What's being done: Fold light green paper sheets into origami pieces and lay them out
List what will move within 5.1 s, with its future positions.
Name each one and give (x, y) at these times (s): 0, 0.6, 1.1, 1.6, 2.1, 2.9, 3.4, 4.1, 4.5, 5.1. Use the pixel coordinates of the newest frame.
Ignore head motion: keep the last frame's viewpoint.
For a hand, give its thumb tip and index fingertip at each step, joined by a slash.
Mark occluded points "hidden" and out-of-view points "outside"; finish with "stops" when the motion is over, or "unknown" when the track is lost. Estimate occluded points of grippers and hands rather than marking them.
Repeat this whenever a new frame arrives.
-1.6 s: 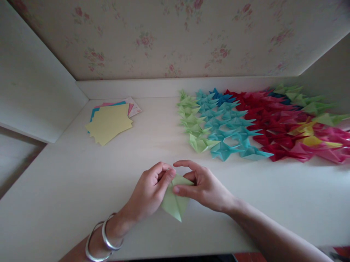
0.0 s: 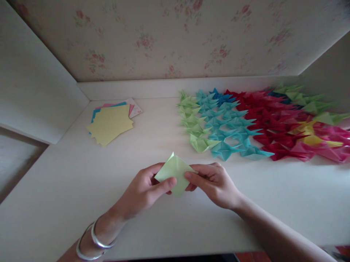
light green folded paper: (176, 173) (178, 189) (180, 189) (174, 169) (173, 179) (177, 182) (179, 175) (182, 181) (182, 180) (182, 176)
left hand: (175, 175)/(181, 175) (172, 187)/(176, 181) (177, 202)/(181, 181) (172, 176)/(172, 160) (170, 169)/(169, 170) (175, 173)/(174, 177) (176, 173)/(175, 163) (183, 184)/(183, 182) (178, 177)/(176, 195) (175, 175)/(176, 182)
right hand: (185, 174)/(184, 187) (194, 178)/(188, 181) (198, 186)/(187, 178) (185, 171)/(186, 187) (179, 176)/(183, 192) (173, 185)/(171, 185) (177, 176)/(177, 181) (182, 169)/(184, 183) (183, 165)/(186, 180) (174, 184)/(178, 191)

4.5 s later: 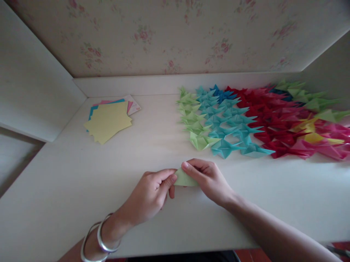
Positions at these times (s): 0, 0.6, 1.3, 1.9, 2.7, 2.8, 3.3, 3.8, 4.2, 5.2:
light green folded paper: (182, 178) (181, 175) (178, 174) (175, 165) (174, 168) (173, 171) (180, 171) (183, 169) (183, 169) (179, 177)
left hand: (178, 175)/(176, 193) (174, 174)/(175, 181) (174, 170)/(173, 181) (164, 168)/(167, 160) (165, 162)/(171, 164) (165, 162)/(168, 161) (178, 179)/(184, 167) (183, 178)/(195, 168) (183, 179)/(195, 170) (174, 178)/(184, 164)
right hand: (182, 163)/(185, 178) (174, 183)/(177, 189) (180, 170)/(178, 179) (188, 168)/(181, 166) (184, 173)/(181, 165) (185, 165)/(184, 161) (179, 177)/(180, 163) (179, 178)/(181, 160) (182, 176)/(183, 162) (191, 177)/(179, 166)

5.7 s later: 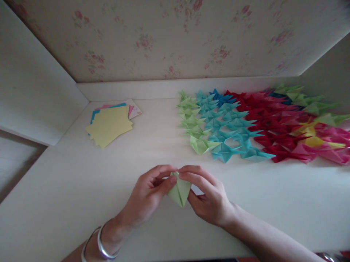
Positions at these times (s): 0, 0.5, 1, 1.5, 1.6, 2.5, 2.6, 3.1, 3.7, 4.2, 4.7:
light green folded paper: (179, 189) (174, 183) (177, 180) (178, 180) (178, 178) (179, 179) (179, 178) (180, 175) (179, 178) (181, 188) (176, 190)
left hand: (177, 179)/(179, 172) (171, 179)/(176, 170) (177, 196)/(185, 175) (174, 184)/(182, 171) (173, 182)/(178, 168) (171, 179)/(177, 168) (171, 178)/(176, 166) (173, 173)/(176, 165) (173, 176)/(177, 180) (175, 181)/(175, 190) (176, 177)/(174, 192)
right hand: (191, 186)/(177, 178) (187, 184)/(177, 181) (187, 190)/(184, 178) (184, 179)/(182, 181) (186, 178)/(184, 180) (186, 179)/(185, 173) (186, 178)/(185, 171) (187, 173)/(184, 170) (184, 169)/(181, 182) (182, 172)/(184, 185) (175, 180)/(172, 183)

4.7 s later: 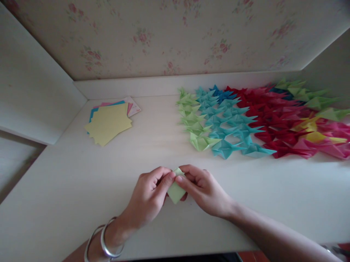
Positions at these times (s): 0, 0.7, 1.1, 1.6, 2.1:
light green folded paper: (177, 187) (178, 175) (182, 182) (184, 190) (182, 182)
left hand: (177, 174)/(175, 189) (173, 176)/(179, 182) (174, 179)/(185, 186) (173, 188)/(179, 181) (174, 175)/(181, 171)
right hand: (175, 177)/(173, 180) (186, 177)/(179, 179) (188, 178)/(178, 172) (198, 184)/(186, 181) (189, 175)/(184, 174)

